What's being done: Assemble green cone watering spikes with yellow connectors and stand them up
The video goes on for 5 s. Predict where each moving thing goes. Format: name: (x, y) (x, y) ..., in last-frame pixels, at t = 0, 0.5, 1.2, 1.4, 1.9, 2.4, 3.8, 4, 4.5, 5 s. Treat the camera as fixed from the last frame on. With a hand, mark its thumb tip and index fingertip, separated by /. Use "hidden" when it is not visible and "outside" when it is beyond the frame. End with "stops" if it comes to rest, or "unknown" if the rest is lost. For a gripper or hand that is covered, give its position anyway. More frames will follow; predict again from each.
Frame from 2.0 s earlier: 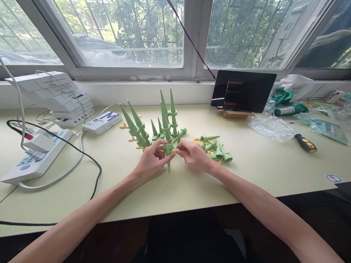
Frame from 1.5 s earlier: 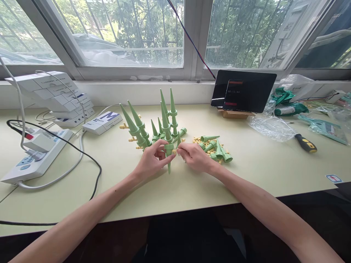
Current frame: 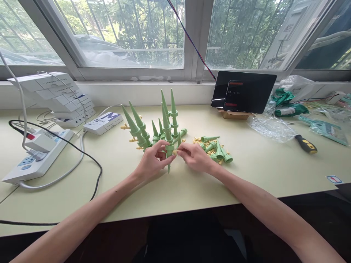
green cone watering spike: (169, 155) (169, 155) (173, 156) (175, 157) (173, 154) (176, 151) (177, 127) (178, 131) stops
yellow valve connector: (176, 151) (175, 152) (176, 150) (176, 149) (173, 145) hidden hidden hidden hidden (184, 131)
left hand: (175, 157)/(170, 149) (175, 157)/(170, 149) (173, 152)/(171, 153) (173, 152)/(170, 155) (167, 145)/(166, 155) (169, 147)/(167, 158) (177, 162)/(171, 168) stops
right hand: (179, 152)/(183, 158) (178, 152)/(181, 158) (177, 148)/(180, 154) (177, 147)/(181, 154) (175, 156)/(175, 147) (177, 155)/(175, 152) (173, 121)/(183, 128) (174, 126)/(184, 132) (174, 129)/(182, 134) (187, 139)/(193, 148)

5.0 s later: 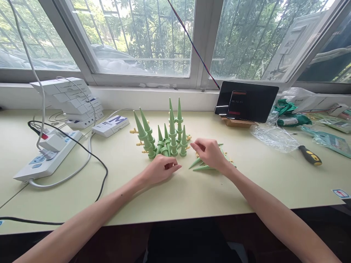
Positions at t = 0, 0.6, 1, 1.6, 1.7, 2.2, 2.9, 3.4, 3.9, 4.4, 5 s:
green cone watering spike: (216, 145) (216, 145) (216, 145) (216, 145) (216, 145) (214, 145) (212, 146) (210, 146) (212, 137) (203, 145) (187, 156)
left hand: (181, 166)/(176, 172) (179, 164)/(175, 169) (178, 165)/(172, 171) (177, 164)/(171, 171) (177, 165)/(171, 171) (178, 166)/(174, 171) (178, 165)/(176, 170) (179, 165)/(175, 170) (178, 164)/(175, 170) (179, 163)/(176, 168) (178, 164)/(177, 159)
right hand: (192, 144)/(198, 153) (181, 169)/(189, 174) (182, 166)/(188, 173) (189, 157)/(193, 163) (192, 153)/(195, 160) (208, 141)/(205, 140) (206, 147)/(205, 144) (204, 148)/(203, 144) (208, 137)/(207, 136) (198, 144)/(198, 140) (183, 160)/(183, 154)

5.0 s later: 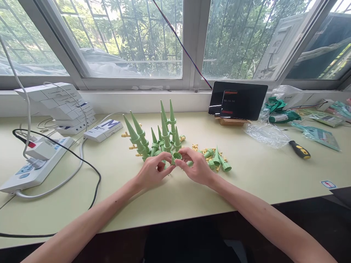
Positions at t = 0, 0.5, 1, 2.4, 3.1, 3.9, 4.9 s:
left hand: (173, 165)/(171, 161) (172, 165)/(175, 152) stops
right hand: (176, 162)/(177, 156) (177, 160)/(176, 155) (195, 140)/(193, 143) (196, 144)/(193, 144) (195, 144)/(192, 146) (198, 142)/(194, 143) (197, 145)/(197, 148)

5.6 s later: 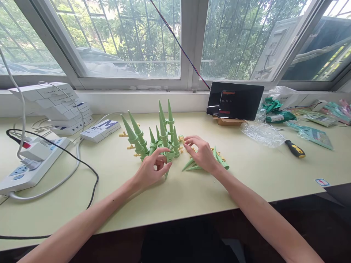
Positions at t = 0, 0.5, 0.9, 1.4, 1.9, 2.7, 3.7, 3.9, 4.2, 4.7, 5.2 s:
yellow valve connector: (184, 142) (177, 153) (176, 155) (177, 155) (176, 157) stops
left hand: (170, 164)/(171, 153) (170, 165)/(171, 155) (171, 164)/(170, 155) (172, 163)/(168, 157) (170, 158)/(170, 160) (170, 158)/(170, 158) (170, 159)/(169, 158) (170, 159)/(170, 158) (170, 159)/(169, 159) stops
right hand: (186, 145)/(185, 147) (178, 158)/(181, 160) (176, 160)/(174, 153) (176, 158)/(176, 156) (175, 160)/(176, 162) (176, 159)/(176, 162) (177, 159)/(176, 161) (177, 158)/(176, 160) (177, 158)/(178, 162) stops

